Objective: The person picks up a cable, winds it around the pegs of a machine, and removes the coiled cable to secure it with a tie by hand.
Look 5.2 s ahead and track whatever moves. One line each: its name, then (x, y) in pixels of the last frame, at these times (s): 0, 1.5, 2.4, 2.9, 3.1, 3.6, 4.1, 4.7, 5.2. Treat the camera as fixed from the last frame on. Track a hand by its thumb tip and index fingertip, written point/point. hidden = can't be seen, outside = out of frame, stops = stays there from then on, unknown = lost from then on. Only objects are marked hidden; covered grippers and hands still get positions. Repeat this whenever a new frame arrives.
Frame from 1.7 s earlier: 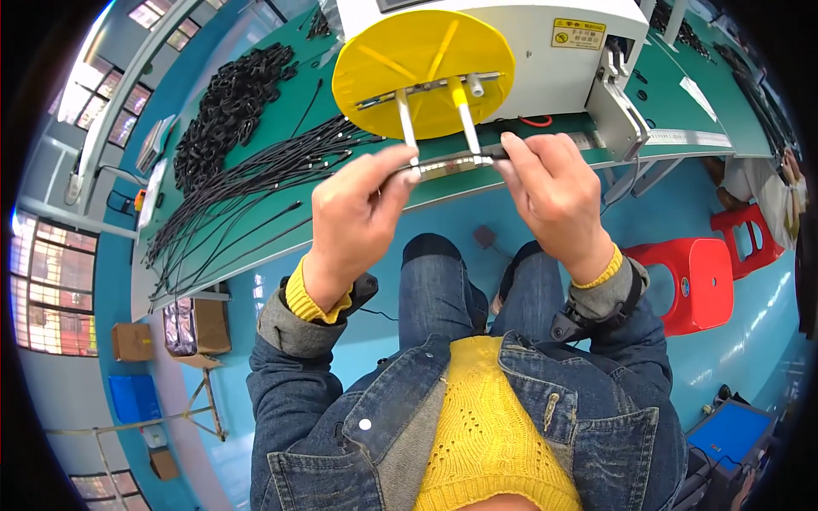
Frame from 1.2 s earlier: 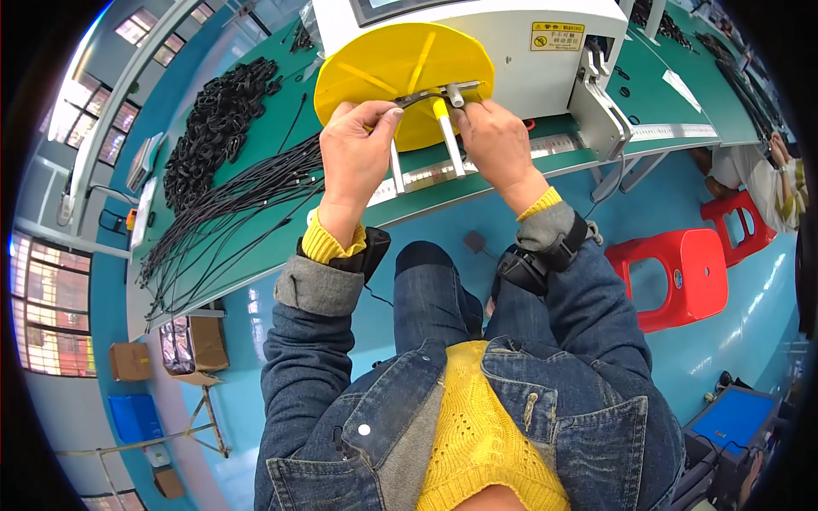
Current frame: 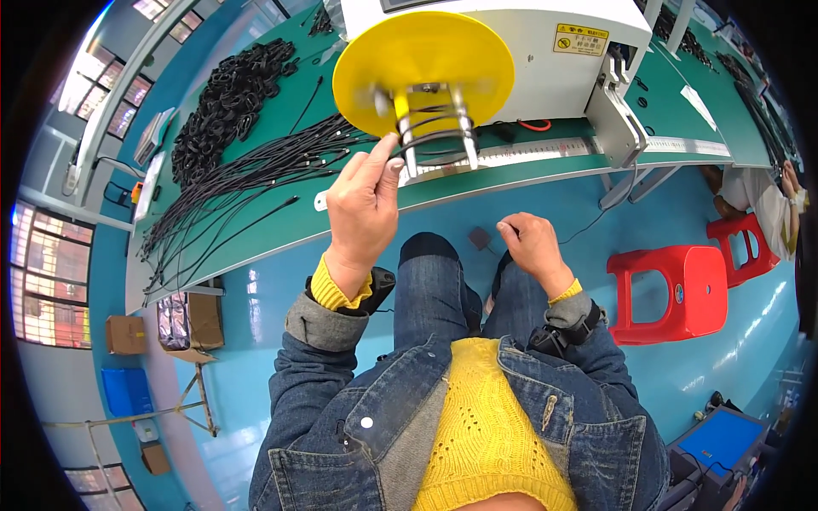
black cable: (432, 141) (453, 139) (457, 270) (458, 287) (464, 285) (453, 291) (435, 275) (413, 224) (438, 251)
small black elastic tie: hidden hidden hidden hidden hidden hidden hidden (442, 218) (461, 272)
left hand: (400, 163)/(393, 134) (446, 155)/(433, 137) (484, 255)/(484, 259) (484, 283)/(470, 300) (482, 288)/(478, 302) (471, 305)/(469, 317) (453, 296)/(448, 298) (440, 231)/(440, 232) (456, 264)/(452, 263)

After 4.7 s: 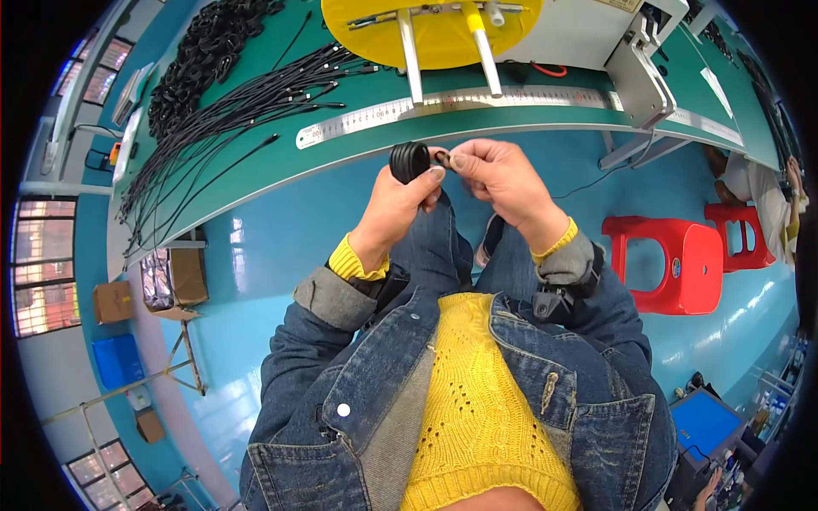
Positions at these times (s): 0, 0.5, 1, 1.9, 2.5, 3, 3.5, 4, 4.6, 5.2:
black cable: (409, 164) (436, 195) (452, 201) (435, 230) (281, 154) hidden hidden hidden hidden hidden
black cable: (220, 174) (220, 174) (220, 174) (220, 174) (220, 174) (240, 169) (444, 143) (429, 18) (402, 34) (431, 47)
small black elastic tie: (442, 158) (460, 220) hidden hidden hidden hidden hidden hidden hidden hidden
left hand: (439, 173)/(439, 174) (455, 210)/(450, 209) (462, 223)/(459, 203) (459, 242)/(456, 243) (285, 158)/(300, 172) (257, 159)/(253, 156) (430, 150)/(429, 140) (421, 29)/(417, 26) (389, 46)/(387, 38) (391, 76)/(392, 50)
right hand: (455, 153)/(453, 162) (471, 227)/(456, 227) (449, 214)/(437, 179) (419, 211)/(441, 198) (486, 232)/(489, 244) (479, 224)/(479, 234) (523, 164)/(524, 135) (487, 43)/(498, 38) (526, 158)/(528, 160) (538, 195)/(538, 201)

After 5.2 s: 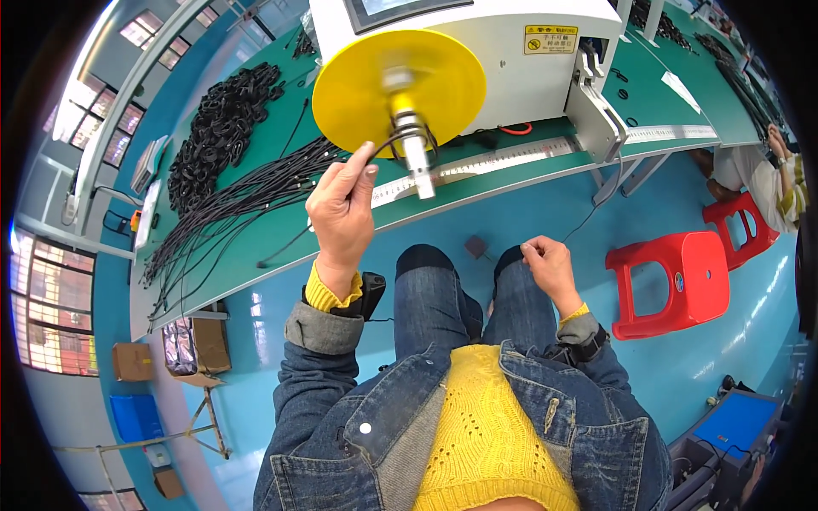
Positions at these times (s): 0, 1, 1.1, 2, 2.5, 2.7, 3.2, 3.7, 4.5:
black cable: (403, 138) (424, 144) (423, 144) (434, 147) (442, 191) (452, 220) (448, 255) (446, 290) (451, 297)
left hand: (376, 168)/(372, 146) (401, 169)/(379, 130) (399, 169)/(379, 127) (423, 166)/(411, 153) (430, 204)/(420, 192) (442, 236)/(431, 228) (457, 276)/(438, 270) (452, 262)/(469, 277) (465, 300)/(461, 315)
right hand: (525, 246)/(526, 252) (427, 171)/(469, 100) (425, 170)/(462, 97) (429, 162)/(448, 132) (438, 200)/(456, 183) (447, 228)/(459, 212) (455, 256)/(456, 239) (453, 269)/(451, 256) (450, 294)/(450, 285)

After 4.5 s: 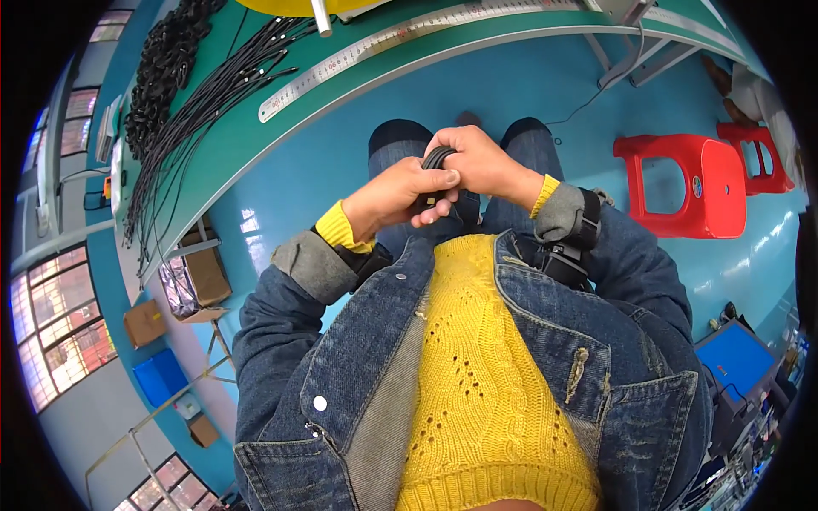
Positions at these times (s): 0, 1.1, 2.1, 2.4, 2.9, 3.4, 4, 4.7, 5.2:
black cable: (436, 170) (412, 147) (360, 49) (358, 40) (316, 54) (356, 101) (434, 135) (413, 140) (417, 138)
small black elastic tie: hidden hidden (409, 51) (450, 38) (434, 61) (408, 111) hidden hidden hidden
left hand: (455, 173)/(451, 193) (445, 163)/(440, 162) (397, 45)/(388, 44) (385, 42)/(371, 37) (362, 51)/(349, 53) (398, 104)/(388, 95) (458, 172)/(447, 157) (374, 115)/(434, 134) (412, 133)/(446, 153)
right hand: (436, 168)/(436, 157) (463, 23)/(459, 16) (422, 44)/(426, 39) (452, 32)/(453, 33) (434, 56)/(438, 60) (431, 113)/(420, 117) (440, 136)/(416, 110) (420, 126)/(426, 112) (425, 119)/(428, 131)

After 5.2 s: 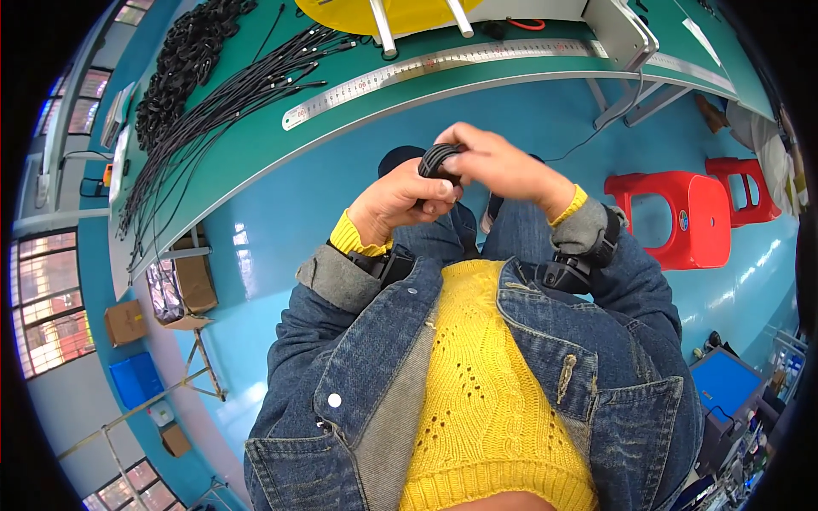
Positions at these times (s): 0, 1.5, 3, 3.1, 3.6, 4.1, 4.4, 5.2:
black cable: hidden hidden (261, 114) (249, 104) (283, 89) outside outside (351, 9)
left hand: (438, 157)/(463, 180) (436, 181)/(462, 179) (267, 110)/(262, 110) (257, 100)/(254, 100) (257, 100)/(262, 92) (389, 12)/(390, 3) outside (340, 26)/(337, 16)
right hand: (450, 147)/(448, 158) (435, 145)/(446, 158) (668, 352)/(626, 278) (686, 364)/(667, 313) (423, 66)/(401, 11) (480, 16)/outside outside (499, 118)/(498, 118)

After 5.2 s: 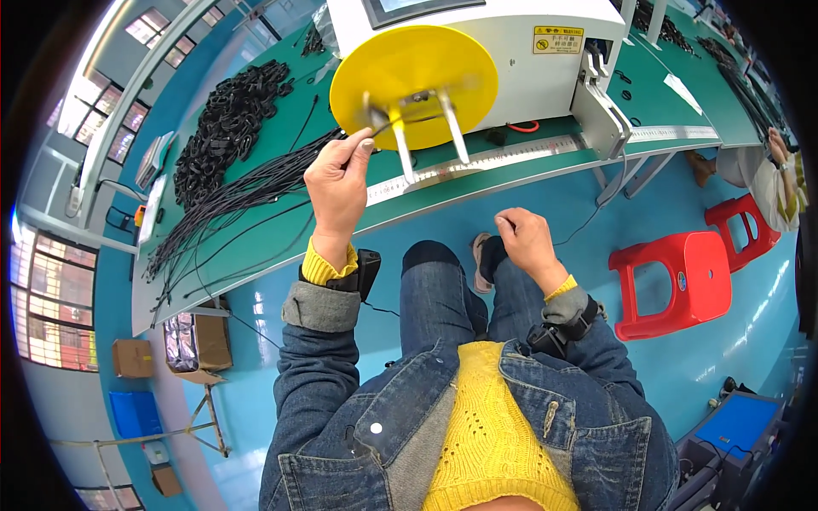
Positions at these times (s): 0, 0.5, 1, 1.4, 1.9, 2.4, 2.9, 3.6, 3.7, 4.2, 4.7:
black cable: (381, 129) (423, 132) (441, 137) (432, 130) (438, 144) (450, 144) (444, 260) (446, 295) (450, 281) (438, 290) (410, 281)
left hand: (373, 144)/(370, 134) (388, 169)/(387, 151) (429, 161)/(422, 127) (423, 154)/(393, 118) (432, 155)/(412, 118) (445, 162)/(427, 153) (438, 230)/(447, 244) (475, 288)/(464, 302) (471, 290)/(465, 303) (451, 292)/(457, 305) (428, 299)/(425, 300)
right hand: (501, 219)/(501, 218) (496, 228)/(497, 227) (474, 174)/(479, 168) (454, 157)/(479, 103) (443, 172)/(460, 115) (449, 159)/(463, 136) (462, 243)/(464, 232) (462, 272)/(461, 258) (458, 272)/(455, 259) (449, 279)/(444, 276) (414, 284)/(409, 271)

